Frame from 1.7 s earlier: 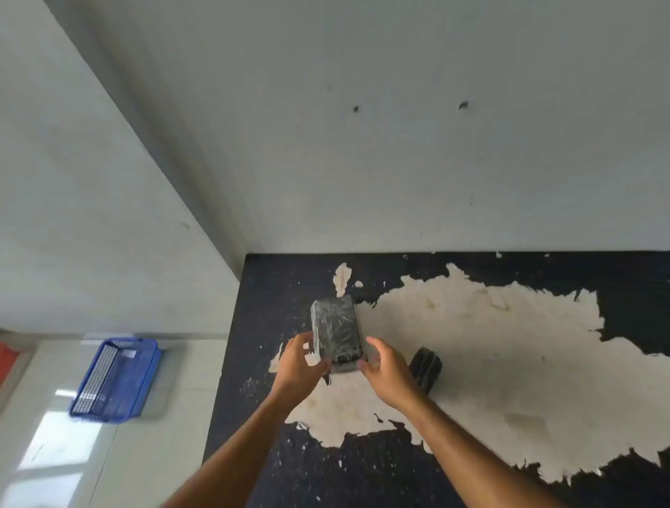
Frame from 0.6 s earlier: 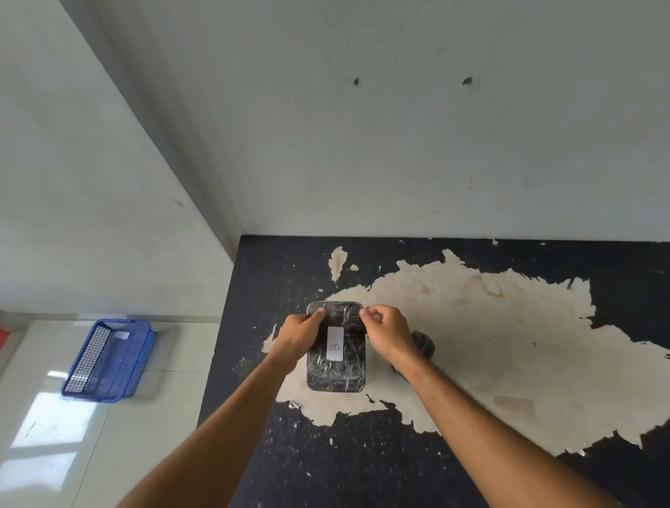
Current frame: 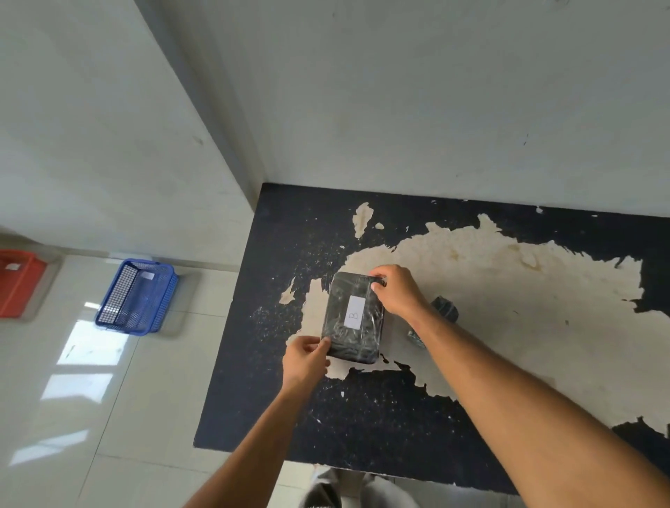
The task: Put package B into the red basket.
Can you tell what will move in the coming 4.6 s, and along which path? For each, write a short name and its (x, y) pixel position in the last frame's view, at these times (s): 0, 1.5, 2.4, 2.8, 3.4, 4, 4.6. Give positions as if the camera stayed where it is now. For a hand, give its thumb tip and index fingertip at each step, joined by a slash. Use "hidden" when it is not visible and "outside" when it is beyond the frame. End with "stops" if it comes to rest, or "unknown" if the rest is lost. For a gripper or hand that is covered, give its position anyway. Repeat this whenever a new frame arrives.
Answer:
large black wrapped package labeled B: (354, 317) (320, 245) outside outside outside outside outside
left hand: (326, 338)/(321, 343) (268, 267)/(227, 220) outside outside outside outside outside
right hand: (376, 285)/(373, 276) (355, 262)/(367, 247) outside outside outside outside outside

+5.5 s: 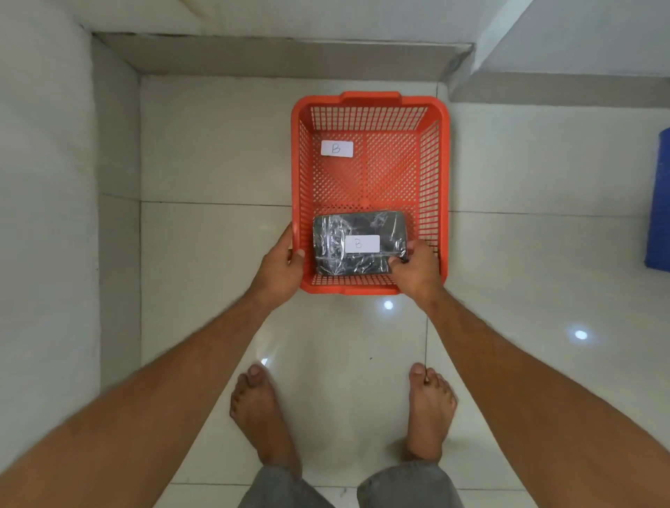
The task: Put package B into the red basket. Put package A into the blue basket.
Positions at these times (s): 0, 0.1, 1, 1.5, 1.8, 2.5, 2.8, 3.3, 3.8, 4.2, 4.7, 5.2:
left hand: (300, 250)/(306, 219) (299, 251)/(307, 220) (297, 154)/(241, 58) unknown
right hand: (391, 259)/(398, 248) (385, 263)/(395, 229) (467, 111)/(504, 48) unknown

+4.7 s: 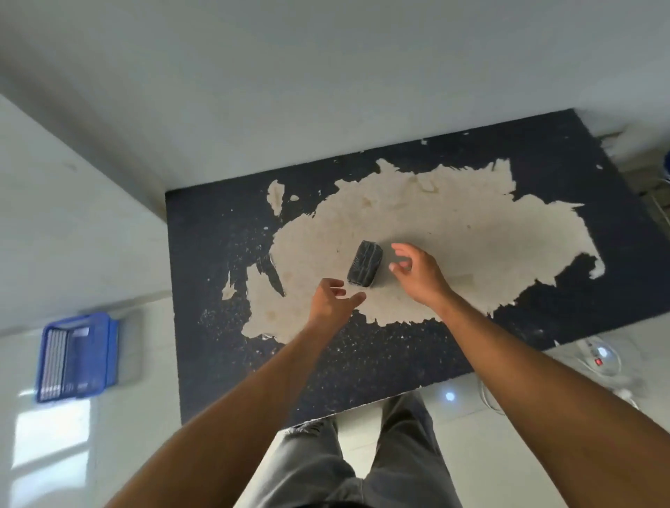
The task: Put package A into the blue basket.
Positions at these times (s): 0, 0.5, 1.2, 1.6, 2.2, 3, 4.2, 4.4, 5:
small black wrapped package labeled A: (365, 263) (366, 261) (368, 264) (368, 273) (368, 280) (370, 278) (48, 408) outside outside
left hand: (363, 291)/(341, 284) (359, 270)/(337, 269) (353, 265)/(347, 267) (344, 263)/(338, 274) (364, 254)/(361, 254) (361, 297)/(351, 273) outside outside outside
right hand: (393, 265)/(394, 246) (384, 254)/(382, 242) (389, 261)/(386, 249) (387, 259)/(387, 255) (371, 300)/(376, 301) (393, 283)/(381, 259) (79, 422)/(60, 386) outside outside

